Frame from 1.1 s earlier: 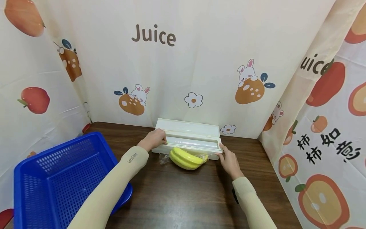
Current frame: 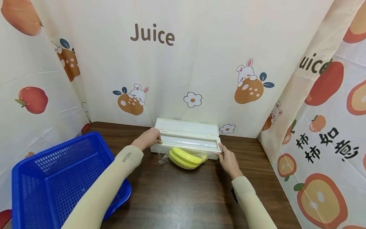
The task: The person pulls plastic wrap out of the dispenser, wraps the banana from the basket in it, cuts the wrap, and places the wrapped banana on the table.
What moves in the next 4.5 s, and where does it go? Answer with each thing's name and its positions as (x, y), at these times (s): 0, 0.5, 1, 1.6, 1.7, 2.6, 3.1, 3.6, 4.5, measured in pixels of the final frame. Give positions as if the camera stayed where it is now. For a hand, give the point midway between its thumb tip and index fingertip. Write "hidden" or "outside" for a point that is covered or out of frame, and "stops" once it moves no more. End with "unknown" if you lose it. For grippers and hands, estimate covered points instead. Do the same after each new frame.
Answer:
small green slide cutter: (160, 142) (157, 141) (156, 141) (155, 141) (155, 141) (153, 142) hidden hidden (153, 141)
left hand: (161, 144) (158, 144) (157, 144) (156, 144) (155, 143) (151, 143) (153, 142) (160, 145) (171, 152)
right hand: (218, 149) (218, 149) (218, 149) (218, 149) (219, 149) (218, 149) (218, 149) (213, 153) (203, 163)

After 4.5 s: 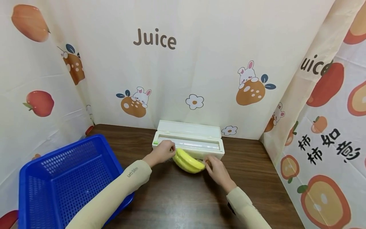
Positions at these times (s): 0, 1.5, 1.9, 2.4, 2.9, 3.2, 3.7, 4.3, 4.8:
bunch of yellow bananas in plastic wrap: (188, 162) (189, 170) (187, 175) (185, 183) (186, 185) (186, 185) (184, 183) (183, 184) (179, 184)
left hand: (173, 153) (181, 159) (180, 166) (178, 172) (179, 174) (179, 173) (179, 169) (179, 169) (175, 163)
right hand: (205, 164) (202, 170) (200, 179) (198, 183) (197, 181) (192, 181) (188, 185) (185, 188) (183, 189)

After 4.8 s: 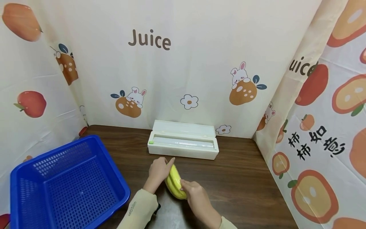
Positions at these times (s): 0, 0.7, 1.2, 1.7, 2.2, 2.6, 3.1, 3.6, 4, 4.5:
bunch of yellow bananas in plastic wrap: (175, 183) (177, 182) (177, 184) (175, 182) (179, 188) (182, 191) (181, 191) (182, 191) (183, 191) hidden
left hand: (170, 162) (176, 165) (179, 169) (172, 169) (169, 179) (171, 186) (169, 189) (171, 195) (174, 198) unknown
right hand: (179, 187) (182, 185) (182, 185) (180, 194) (189, 198) (194, 192) (195, 186) (198, 184) (191, 186) unknown

